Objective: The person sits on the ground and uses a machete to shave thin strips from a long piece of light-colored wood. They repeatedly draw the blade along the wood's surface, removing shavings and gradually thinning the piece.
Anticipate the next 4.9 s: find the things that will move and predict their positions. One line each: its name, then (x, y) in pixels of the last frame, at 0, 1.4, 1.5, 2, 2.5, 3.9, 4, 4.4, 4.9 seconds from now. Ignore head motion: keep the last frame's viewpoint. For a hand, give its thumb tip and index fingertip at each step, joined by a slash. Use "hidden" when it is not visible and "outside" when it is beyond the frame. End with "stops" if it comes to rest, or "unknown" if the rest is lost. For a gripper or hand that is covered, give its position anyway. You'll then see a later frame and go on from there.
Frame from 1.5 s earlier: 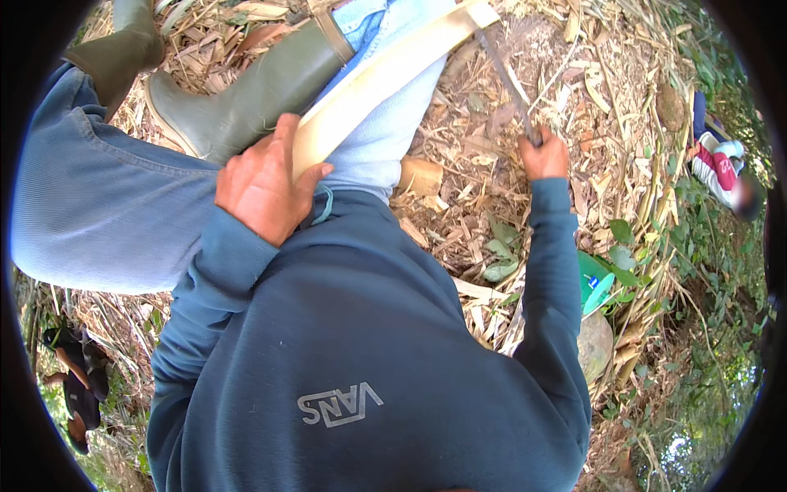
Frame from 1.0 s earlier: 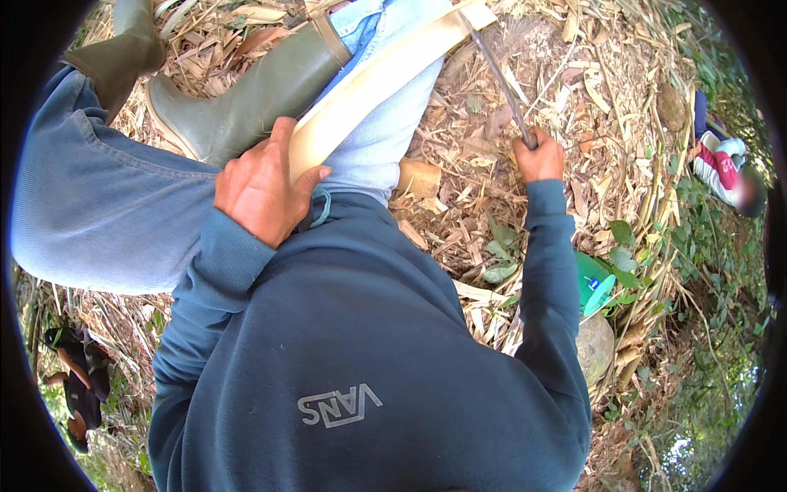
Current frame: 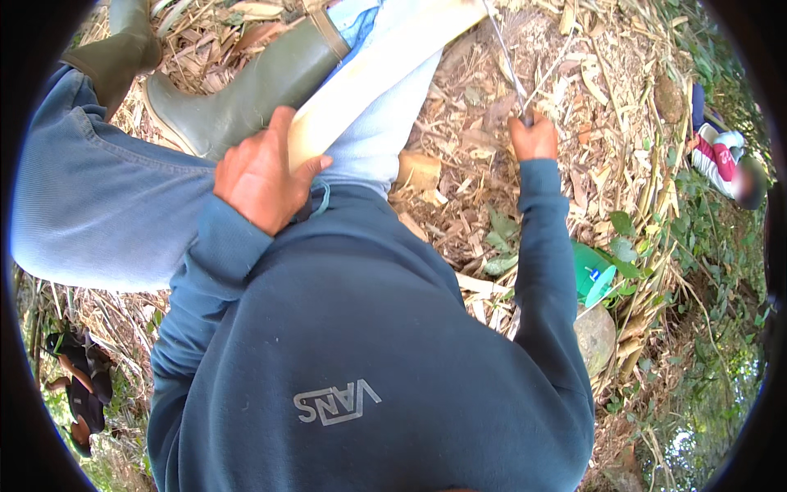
machete: (509, 61) (495, 106) (464, 111) (429, 130) (452, 111) (460, 99) (472, 91) (484, 79) (499, 65)
right hand: (512, 120)/(518, 129) (496, 164)/(503, 170) (485, 179)/(494, 182) (478, 182)/(484, 179) (480, 176)/(489, 176) (492, 155)/(502, 159) (497, 146)/(507, 152) (504, 140)/(513, 144) (511, 131)/(521, 138)

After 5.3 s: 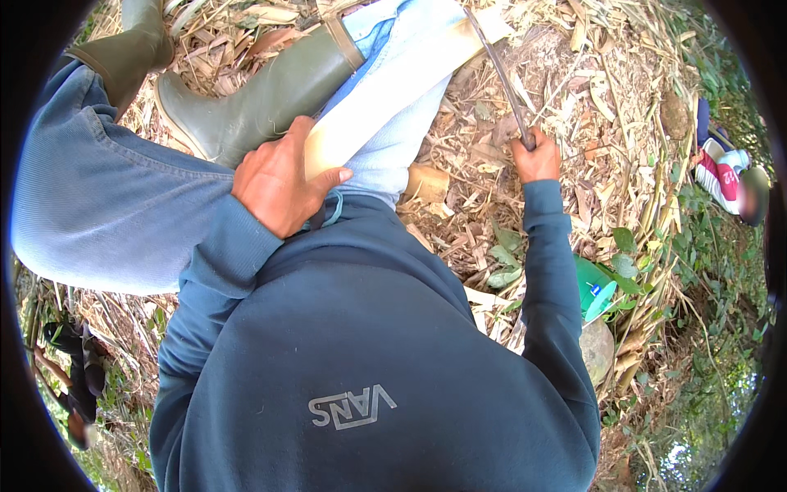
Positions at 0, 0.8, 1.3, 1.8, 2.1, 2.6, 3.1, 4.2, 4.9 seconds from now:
machete: (503, 77) (528, 98) (446, 138) (446, 140) (458, 129) (461, 133) (478, 123) (496, 109) (510, 94)
left hand: (340, 170)/(311, 133) (341, 170)/(312, 130) (340, 159)/(315, 113) (335, 159)/(321, 115) (337, 161)/(319, 108) (339, 162)/(318, 107) (341, 163)/(319, 114) stops
right hand: (518, 135)/(525, 139) (529, 161)/(536, 171) (488, 198)/(498, 196) (489, 196)/(498, 190) (493, 189)/(501, 186) (500, 187)/(507, 185) (507, 181)/(515, 181) (516, 168)/(521, 166) (523, 151)/(529, 154)

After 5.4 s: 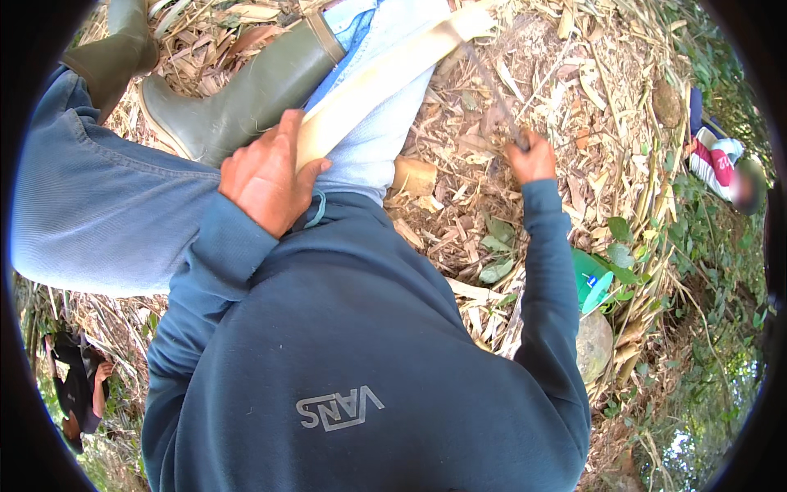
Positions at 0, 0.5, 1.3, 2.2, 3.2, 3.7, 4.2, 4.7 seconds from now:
machete: (494, 89) (493, 85) (498, 75) (514, 61) (461, 93) (436, 104) (457, 82) (501, 72)
long light-colored piece of wood: (366, 87) (367, 86) (369, 87) (365, 84) (351, 96) (345, 99) (352, 96) (352, 96)
left hand: (317, 162)/(295, 117) (322, 161)/(297, 114) (321, 160)/(297, 116) (326, 159)/(301, 117) (325, 158)/(307, 131) (326, 159)/(310, 135) (326, 161)/(315, 135) (326, 166)/(321, 140)
right hand: (513, 140)/(518, 146) (514, 139)/(520, 144) (513, 130)/(519, 139) (507, 118)/(513, 126) (483, 161)/(488, 160) (485, 154)/(493, 159) (492, 138)/(500, 140) (504, 126)/(509, 127)

